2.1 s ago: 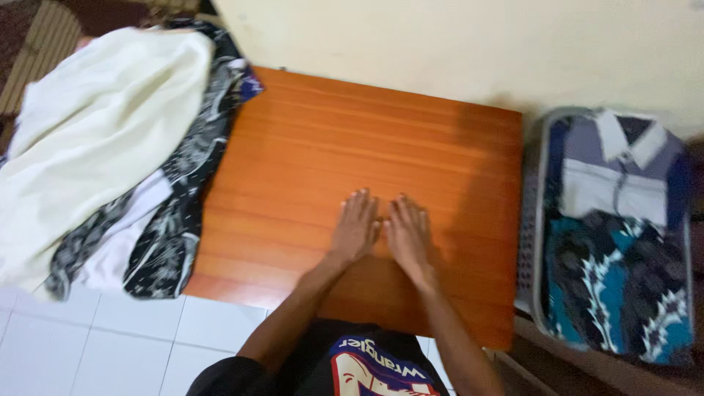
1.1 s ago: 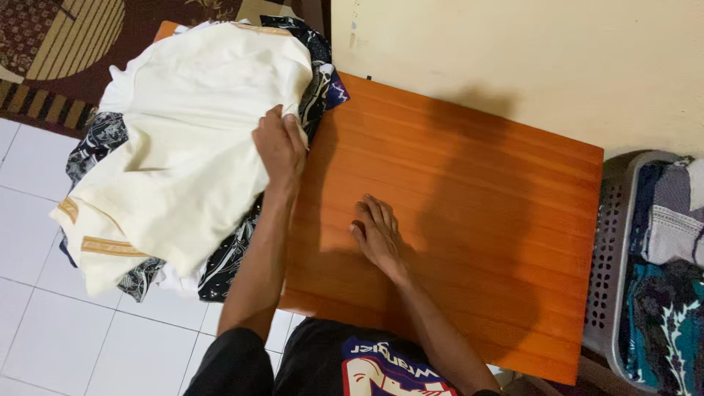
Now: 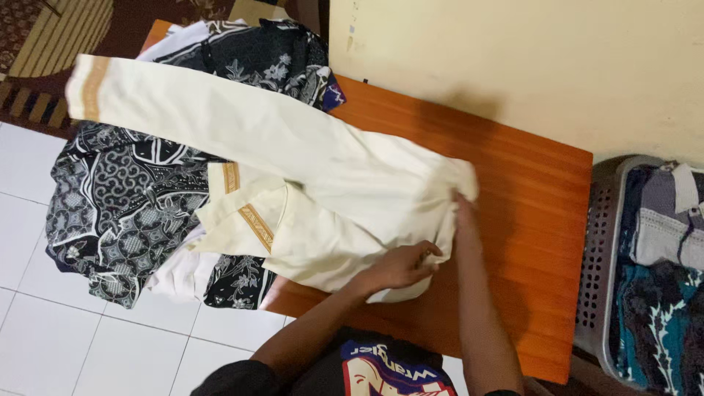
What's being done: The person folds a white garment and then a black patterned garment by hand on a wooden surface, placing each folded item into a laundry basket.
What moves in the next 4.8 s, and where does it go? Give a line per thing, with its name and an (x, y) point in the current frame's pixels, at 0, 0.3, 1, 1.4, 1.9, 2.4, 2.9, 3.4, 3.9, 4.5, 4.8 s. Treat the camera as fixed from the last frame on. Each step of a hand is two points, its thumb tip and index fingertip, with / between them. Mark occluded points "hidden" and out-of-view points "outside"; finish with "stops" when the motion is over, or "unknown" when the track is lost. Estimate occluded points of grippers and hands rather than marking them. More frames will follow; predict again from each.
white long-sleeved shirt with gold trim: (324, 198) (443, 221) (462, 247) (468, 254) (472, 252) (470, 261) (474, 219) (466, 225) (464, 219) (456, 220) (462, 213)
left hand: (434, 270)/(435, 255) (378, 225)/(380, 216) (349, 230)/(353, 221) (310, 249)/(317, 249) (362, 225)/(354, 211) (348, 221)/(344, 213) (379, 109)/(370, 94) (371, 251)/(339, 224) (322, 211)/(310, 208) (389, 286)/(384, 253) (383, 260)/(381, 257)
right hand: (471, 189)/(452, 185) (571, 262)/(565, 258) (482, 227)/(497, 209) (514, 224)/(534, 212) (503, 241)/(504, 229) (526, 232)/(532, 230) (549, 160)/(561, 152) (534, 299)/(552, 300) (553, 276)/(564, 271) (500, 298)/(499, 299) (533, 266)/(537, 262)

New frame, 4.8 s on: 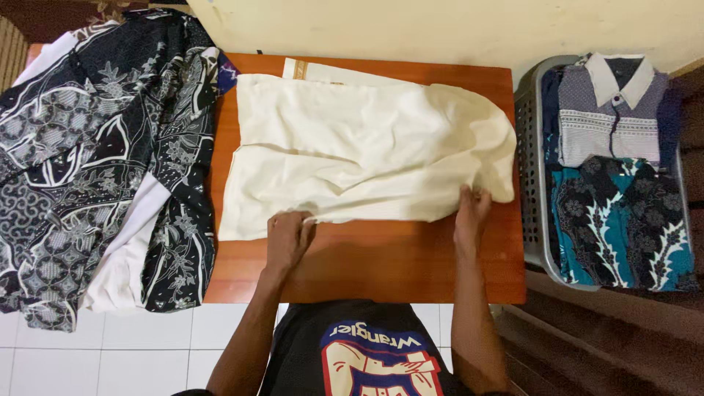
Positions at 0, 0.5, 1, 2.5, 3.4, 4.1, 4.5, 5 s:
white long-sleeved shirt with gold trim: (368, 152) (368, 140) (371, 150) (373, 166) (371, 155) (382, 152) stops
left hand: (313, 220)/(311, 218) (308, 180)/(306, 179) (299, 191)/(302, 191) (255, 252)/(251, 243) (293, 262)/(287, 242) (308, 230)/(302, 223) (283, 209)/(276, 198) (256, 217)/(249, 213)
right hand: (465, 186)/(471, 181) (407, 198)/(437, 193) (496, 214)/(491, 215) (435, 225)/(460, 206) (357, 226)/(359, 218) (376, 200)/(383, 200) (377, 199)/(384, 203) (380, 208)/(385, 205)

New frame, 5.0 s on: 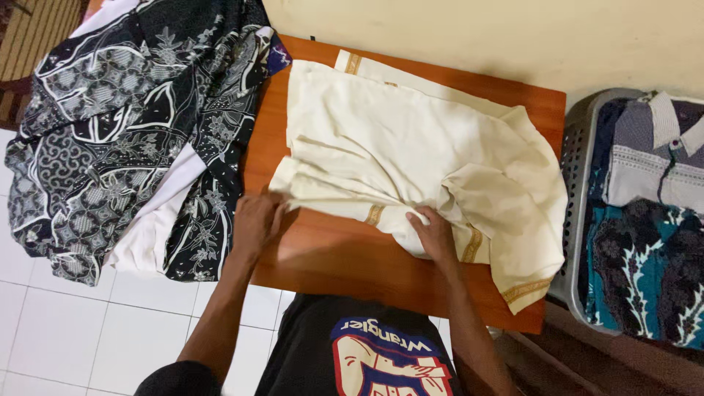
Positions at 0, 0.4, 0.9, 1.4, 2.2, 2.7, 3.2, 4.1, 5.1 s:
white long-sleeved shirt with gold trim: (420, 163) (414, 164) (410, 163) (405, 162) (411, 166) (410, 168) (419, 173) (415, 170) (406, 174)
left hand: (286, 205)/(280, 200) (266, 220)/(264, 217) (312, 235)/(311, 204) (281, 230)/(274, 213) (267, 205)/(264, 186) (265, 202)/(264, 180) (342, 196)/(330, 165) (383, 150)/(387, 151) (314, 212)/(297, 176)
right hand: (409, 216)/(415, 213) (404, 242)/(408, 234) (401, 228)/(408, 223) (429, 242)/(439, 231) (441, 224)/(452, 217) (513, 238)/(528, 232) (568, 194)/(577, 187) (531, 238)/(542, 239) (465, 236)/(496, 220)

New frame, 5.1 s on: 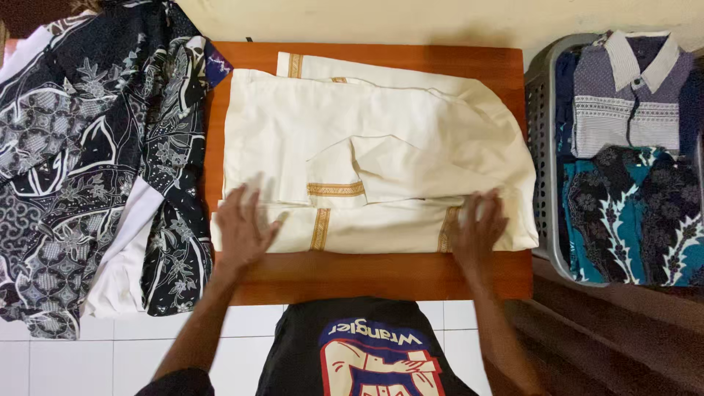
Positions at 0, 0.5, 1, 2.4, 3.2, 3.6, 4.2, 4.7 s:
left hand: (285, 218)/(260, 186) (337, 187)/(312, 162) (334, 142)/(328, 140) (276, 194)/(269, 187) (278, 192)/(266, 181) (267, 195)/(233, 167) (255, 181)/(230, 153) (285, 200)/(268, 175)
right hand: (447, 214)/(475, 193) (431, 213)/(456, 190) (433, 214)/(451, 189) (480, 225)/(476, 224) (478, 176)/(484, 178) (473, 204)/(499, 191) (491, 241)/(492, 229) (452, 221)/(465, 198)

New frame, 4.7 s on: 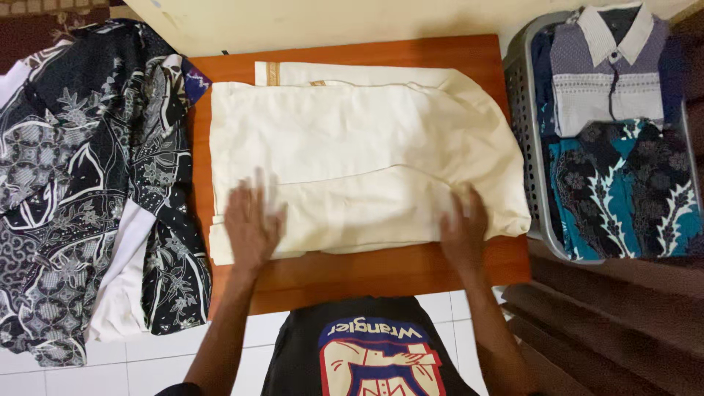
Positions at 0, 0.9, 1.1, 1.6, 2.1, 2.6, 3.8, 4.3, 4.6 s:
white long-sleeved shirt with gold trim: (365, 163) (370, 172) (370, 174) (365, 169) (367, 171) (368, 186) (372, 181) (367, 189) (363, 194)
left hand: (276, 210)/(257, 187) (263, 139)/(252, 111) (266, 126)/(254, 91) (243, 127)/(235, 106) (241, 126)/(230, 109) (246, 178)/(240, 166) (263, 146)/(248, 123) (304, 117)/(280, 101) (311, 88)/(303, 86)
right hand: (443, 216)/(453, 192) (457, 110)/(464, 89) (461, 98)/(473, 76) (503, 66)/(511, 65) (501, 81)/(505, 76) (509, 125)/(511, 123) (397, 157)/(403, 128) (442, 155)/(459, 126) (472, 145)/(474, 137)

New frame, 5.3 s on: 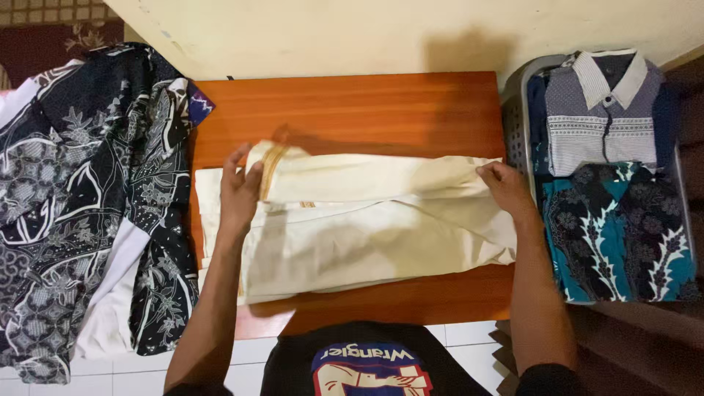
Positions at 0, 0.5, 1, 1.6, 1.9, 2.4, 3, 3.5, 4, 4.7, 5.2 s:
white long-sleeved shirt with gold trim: (361, 222) (358, 220) (355, 223) (354, 223) (356, 223) (353, 223) (355, 223) (348, 226) (329, 221) (331, 224) (335, 224)
left hand: (262, 163)/(250, 146) (268, 142)/(257, 120) (408, 125)/(415, 92) (290, 143)/(288, 128) (267, 187)/(271, 179) (258, 227)/(264, 210) (269, 213)/(259, 193) (309, 207)/(288, 182) (289, 202)/(266, 179) (290, 205)/(268, 180) (292, 207)/(271, 178)
right hand: (480, 170)/(481, 174) (464, 166)/(470, 176) (438, 186)/(431, 168) (464, 178)/(468, 180) (445, 155)/(457, 145) (433, 179)/(445, 159) (404, 189)/(421, 162) (423, 191)/(439, 163) (433, 195)/(455, 169) (469, 150)/(480, 141) (450, 157)/(457, 159)

